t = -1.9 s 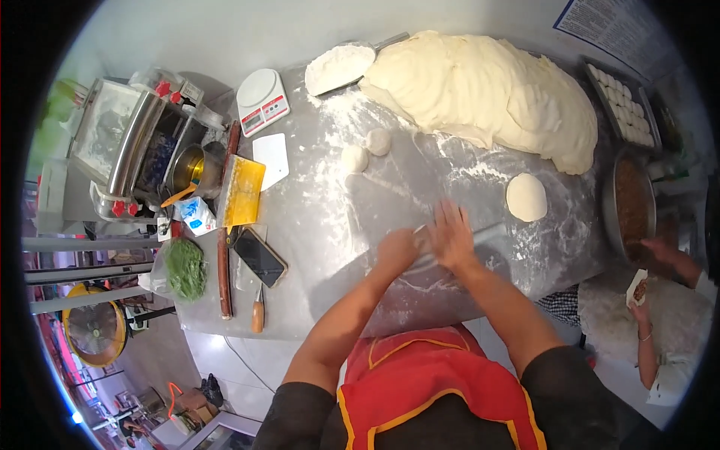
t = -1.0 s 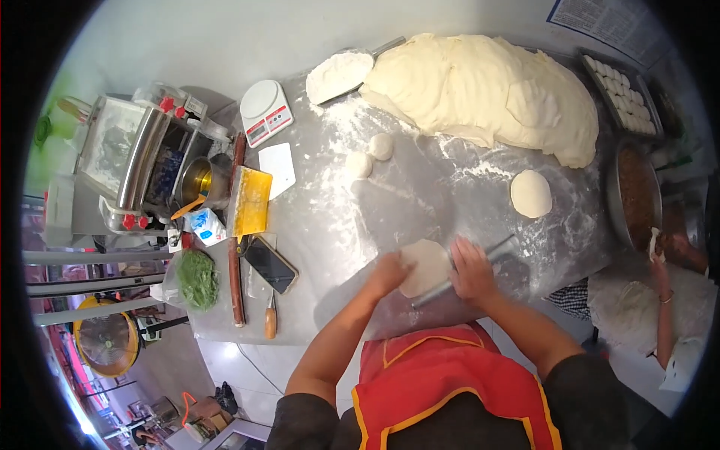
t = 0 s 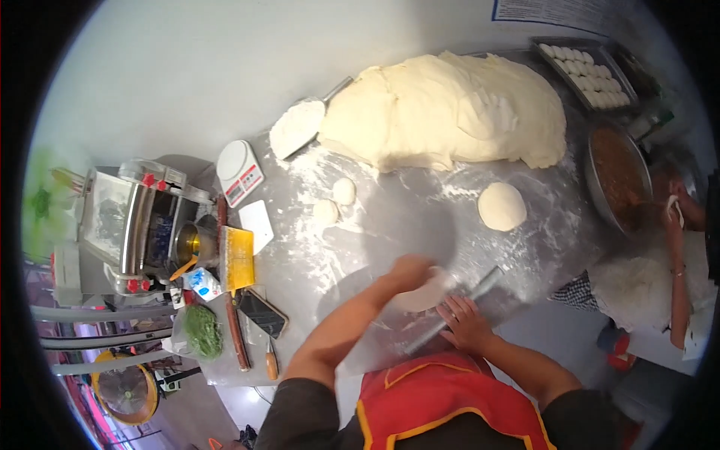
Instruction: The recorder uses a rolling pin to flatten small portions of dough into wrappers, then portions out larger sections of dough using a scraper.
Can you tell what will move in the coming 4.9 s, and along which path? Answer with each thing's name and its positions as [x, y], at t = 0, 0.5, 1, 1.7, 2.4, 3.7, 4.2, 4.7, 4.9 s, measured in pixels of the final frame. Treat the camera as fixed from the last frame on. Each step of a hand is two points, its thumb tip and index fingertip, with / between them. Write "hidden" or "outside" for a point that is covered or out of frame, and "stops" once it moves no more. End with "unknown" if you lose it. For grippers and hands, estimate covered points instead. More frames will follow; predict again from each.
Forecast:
grey metal rolling pin: [453, 310] [450, 309] [451, 309] [439, 302] [399, 242] [429, 297] [432, 306] [431, 303] [408, 273]
flat round dough wrapper: [422, 289] [485, 226] stops
small round piece of dough: [344, 191] [349, 209] [387, 271] [397, 283] [394, 263] [409, 289] [400, 293] [392, 295] [394, 276]
left hand: [433, 274]/[433, 266] [358, 215]/[353, 196] [413, 264]/[399, 238] [397, 280]/[397, 265] [367, 207]/[343, 188] [393, 294]/[389, 283] [384, 289]/[382, 288] [374, 293]/[371, 288] [387, 275]/[382, 273]
right hand: [442, 333]/[439, 307] [435, 330]/[432, 306] [436, 331]/[433, 306] [453, 305]/[445, 292] [405, 201]/[403, 174] [426, 292]/[421, 270] [430, 301]/[422, 277] [427, 305]/[419, 278] [380, 255]/[379, 231]

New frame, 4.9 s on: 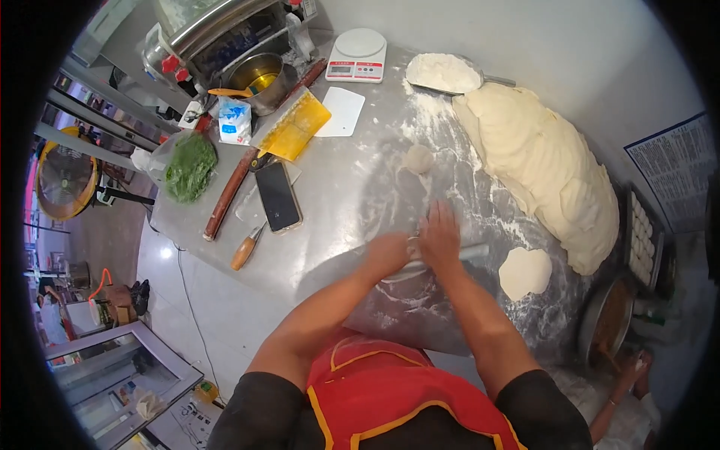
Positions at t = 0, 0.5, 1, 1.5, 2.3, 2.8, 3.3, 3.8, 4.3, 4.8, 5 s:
grey metal rolling pin: [431, 262] [433, 259] [432, 258] [433, 261] [429, 308] [430, 310] [429, 304] [429, 307] [435, 301] [444, 269] [458, 244]
small round piece of dough: [409, 254] [408, 262] [408, 255] [399, 258] [509, 252] [509, 252] [509, 252] hidden hidden hidden hidden
small round piece of dough: [417, 159] [417, 159] [417, 159] [417, 159] [418, 149] [427, 253] [441, 245] [411, 227] [436, 265] [468, 259] [468, 259]
left hand: [413, 250]/[407, 244] [413, 251]/[406, 246] [412, 245]/[406, 241] [404, 250]/[396, 244] [421, 161]/[417, 141] [438, 260]/[442, 230] [449, 252]/[453, 220] [396, 227]/[393, 212] [423, 263]/[427, 253] [433, 254]/[435, 223] [462, 213]/[460, 179]
right hand: [421, 229]/[434, 209] [420, 220]/[433, 200] [413, 226]/[425, 205] [412, 227]/[426, 206] [405, 326]/[417, 301] [407, 327]/[419, 303] [409, 323]/[417, 297] [424, 317]/[429, 297] [447, 311]/[451, 295] [462, 269]/[481, 251] [485, 229]/[503, 212]

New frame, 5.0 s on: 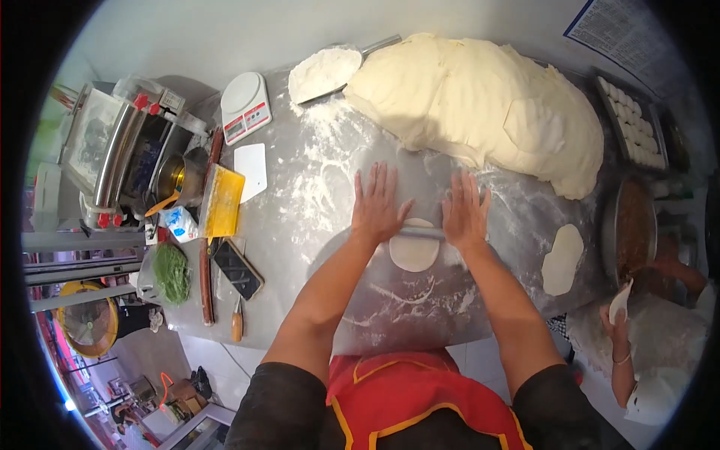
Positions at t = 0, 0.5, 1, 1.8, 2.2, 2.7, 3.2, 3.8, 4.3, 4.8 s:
grey metal rolling pin: [421, 232] [419, 269] [454, 300] [449, 273] [444, 293] [443, 291] [441, 288] [443, 262] stops
small round piece of dough: [414, 245] [414, 245] [410, 255] [424, 275] [417, 279] [410, 275] [407, 277] [408, 263] [405, 263] [405, 269]
left hand: [410, 199]/[391, 167] [396, 284]/[387, 258] [392, 241]/[390, 229] [423, 258]/[417, 251] [403, 256]/[396, 247] [396, 255]/[392, 250] [396, 263]/[393, 250] [405, 255]/[399, 250] stops
right hand: [446, 202]/[456, 175] [436, 289]/[446, 267] [463, 311]/[469, 295] [434, 244]/[451, 222] [437, 285]/[449, 264] [431, 293]/[442, 266] [429, 288]/[439, 263] [418, 245]/[430, 221] stops

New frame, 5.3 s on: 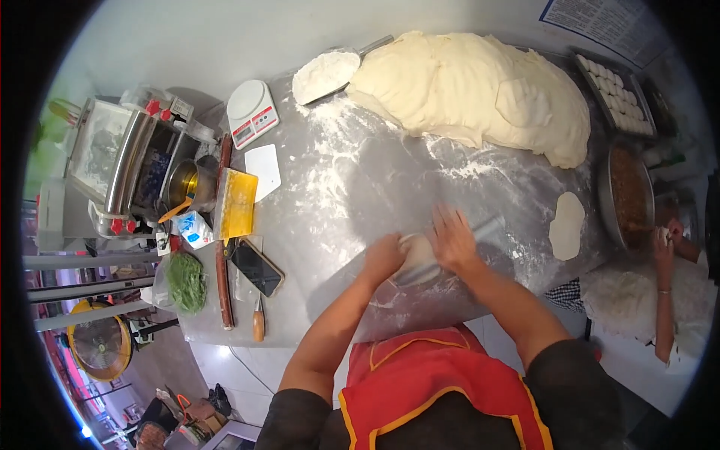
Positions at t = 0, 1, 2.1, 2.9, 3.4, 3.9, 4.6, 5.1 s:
grey metal rolling pin: [452, 250] [446, 275] [282, 181] stops
yellow dough scraper: [235, 204] [235, 204] [233, 197] [520, 221] [657, 143] [603, 113] [556, 135] [555, 142]
small round piece of dough: [415, 259] [563, 226] stops
left hand: [407, 244]/[401, 241] [465, 251]/[455, 231] [264, 214]/[234, 199] [481, 228]/[491, 215] [556, 173]/[558, 134] [562, 162]/[568, 141] [562, 162]/[553, 147] [560, 166]/[553, 159]
right hand: [428, 234]/[433, 213] [449, 285]/[441, 273] [438, 256]/[436, 234] [499, 233]/[493, 212] [643, 158]/[638, 153] [600, 124]/[596, 113] [554, 133]/[546, 122] [563, 142]/[560, 137]

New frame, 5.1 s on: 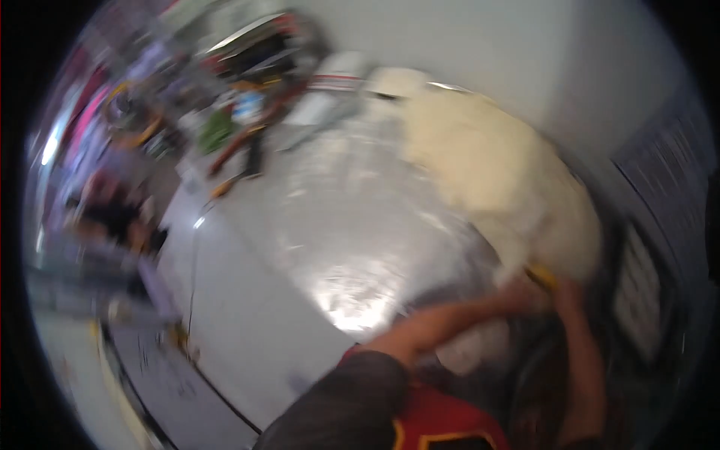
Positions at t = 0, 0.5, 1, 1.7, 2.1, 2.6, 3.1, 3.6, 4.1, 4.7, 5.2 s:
yellow dough scraper: [541, 276] [585, 311] [516, 234] [480, 246] [568, 232] [525, 234] [515, 241] [545, 298] [538, 302] [502, 306] [517, 285]
large chunk of dough: hidden [465, 259] [467, 260] [409, 261] [389, 250] stops
large chunk of dough: hidden hidden hidden hidden hidden hidden [492, 262] [494, 260] [495, 262] [493, 257] [462, 260]
left hand: [531, 305]/[533, 295] [445, 238]/[455, 245] [472, 253]/[480, 221] [392, 259]/[395, 238] [506, 267]/[525, 223] [496, 276]/[511, 257] [471, 282]/[489, 271] [507, 280]/[518, 257] [502, 273]/[507, 268] [495, 272]/[506, 252] [439, 295]/[460, 261]
right hand: [555, 289]/[556, 283] [572, 324]/[580, 315] [518, 262]/[536, 241] [491, 266]/[498, 245] [578, 254]/[588, 234] [539, 251]/[540, 237] [529, 258]/[530, 240] [545, 308]/[563, 291] [539, 311]/[557, 294] [505, 306]/[517, 306] [518, 284]/[535, 269]

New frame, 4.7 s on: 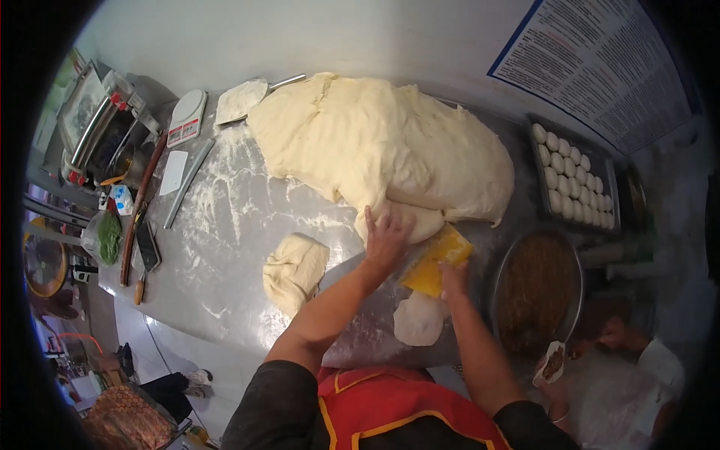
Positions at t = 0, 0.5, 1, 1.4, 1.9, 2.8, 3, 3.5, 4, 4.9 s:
yellow dough scraper: [435, 261] [434, 241] [365, 206] [374, 206] [376, 159] [400, 184] [412, 253] [353, 226] [318, 179] [315, 144]
large chunk of dough: [401, 223] [370, 243] [378, 243] [288, 249] [232, 249] stops
smaller chunk of dough: hidden hidden hidden hidden hidden [346, 208] [354, 207] [323, 206] [320, 211] [209, 194]
left hand: [408, 236]/[410, 213] [365, 288]/[365, 249] [372, 240]/[350, 216] [269, 247]/[245, 232] [381, 198]/[347, 165] [345, 228]/[316, 204] [363, 221]/[317, 189] [324, 209]/[299, 173] [310, 216]/[306, 196] [330, 184]/[302, 144]
right hand: [438, 260]/[450, 252] [434, 240]/[445, 216] [394, 217]/[383, 197] [398, 216]/[391, 190] [394, 169]/[400, 154] [408, 191]/[416, 167] [420, 257]/[433, 245] [352, 225]/[363, 206] [343, 189]/[337, 174] [329, 155]/[336, 140]

